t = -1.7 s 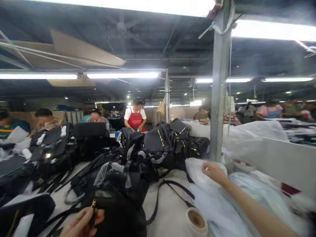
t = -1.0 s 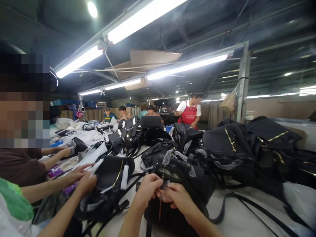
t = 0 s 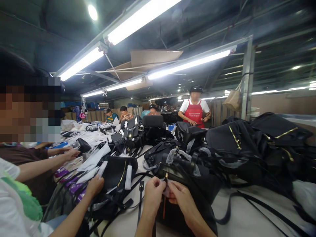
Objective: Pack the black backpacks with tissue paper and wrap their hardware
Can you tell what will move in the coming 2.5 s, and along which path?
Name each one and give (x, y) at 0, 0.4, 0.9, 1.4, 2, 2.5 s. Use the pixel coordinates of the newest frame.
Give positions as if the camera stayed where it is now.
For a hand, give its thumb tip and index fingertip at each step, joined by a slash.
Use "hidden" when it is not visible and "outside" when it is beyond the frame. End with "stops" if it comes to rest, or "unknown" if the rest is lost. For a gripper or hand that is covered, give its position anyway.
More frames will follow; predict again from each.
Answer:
small white tissue paper piece: (167, 190) (167, 189) (166, 189) (165, 186) (165, 183) (166, 182)
left hand: (165, 181)/(163, 187) (167, 184)/(167, 182) (166, 185)/(164, 188) (166, 184)/(164, 189) (163, 184)/(168, 191) (165, 189)/(169, 187)
right hand: (167, 180)/(163, 184) (167, 182)/(165, 186) (169, 183)/(166, 183) (165, 181)/(163, 184) (164, 177)/(168, 190) (166, 178)/(169, 191)

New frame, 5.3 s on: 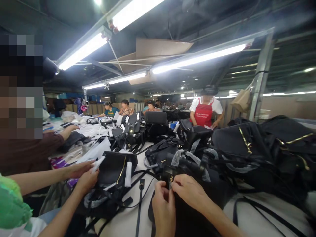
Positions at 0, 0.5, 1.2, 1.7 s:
left hand: (172, 188)/(168, 185) (173, 186)/(172, 186) (162, 181)/(163, 180) (172, 189)/(170, 189)

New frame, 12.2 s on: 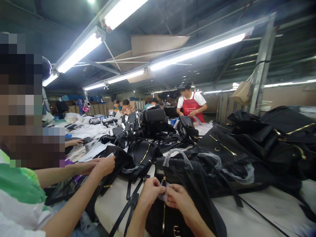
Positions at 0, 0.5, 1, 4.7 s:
small white tissue paper piece: (163, 194) (162, 193) (163, 193) (164, 185)
left hand: (164, 190)/(160, 189) (165, 189)/(160, 189) (165, 184)/(163, 190) (168, 181)/(166, 188)
right hand: (163, 187)/(165, 191) (162, 184)/(163, 188) (165, 183)/(165, 191) (186, 226)/(191, 232)

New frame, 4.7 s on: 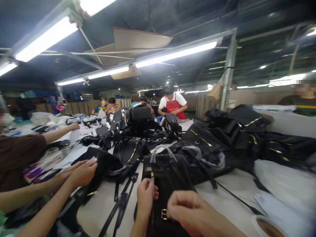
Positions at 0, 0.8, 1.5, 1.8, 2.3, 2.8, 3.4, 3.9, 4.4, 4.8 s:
black backpack with gold hardware: (168, 194) (168, 191) (170, 190) (170, 192) (169, 191) (168, 185) (162, 172) (183, 183) (187, 177) (194, 181)
small white tissue paper piece: (153, 182) (151, 183) (152, 182) (152, 183) (151, 184) (153, 189) (153, 182) hidden hidden hidden
left hand: (156, 178)/(155, 185) (151, 184)/(150, 174) (152, 179)/(154, 182) (153, 180)/(151, 178) (152, 184)/(152, 184) (145, 186)/(142, 182) (92, 162)/(97, 160) (112, 165)/(119, 159) (185, 170)/(183, 172) (192, 166)/(195, 178)
right hand: (174, 217)/(179, 222) (157, 180)/(158, 184) (154, 181)/(155, 187) (154, 182)/(157, 187) (154, 176)/(155, 183) (150, 179)/(154, 188) (154, 129)/(152, 136) (180, 127)/(188, 132) (178, 129)/(180, 134) (179, 126)/(182, 130)

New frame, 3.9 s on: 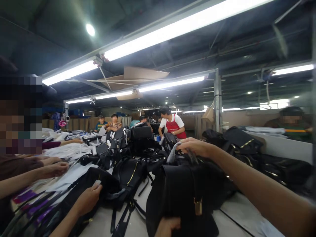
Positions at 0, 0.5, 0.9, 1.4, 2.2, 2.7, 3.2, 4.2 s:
black backpack with gold hardware: (182, 201) (186, 198) (192, 201) (190, 206) (188, 207) (190, 208) (187, 207) (194, 202)
left hand: (117, 182)/(123, 176) (184, 190)/(183, 193) (188, 184)/(193, 198) (181, 184)/(183, 194) (181, 189)/(185, 200) (179, 189)/(183, 199) (180, 182)/(186, 197) (180, 177)/(178, 167)
right hand: (177, 148)/(184, 152) (176, 149)/(179, 154) (177, 147)/(180, 151) (196, 192)/(197, 199) (191, 196)/(194, 205) unknown

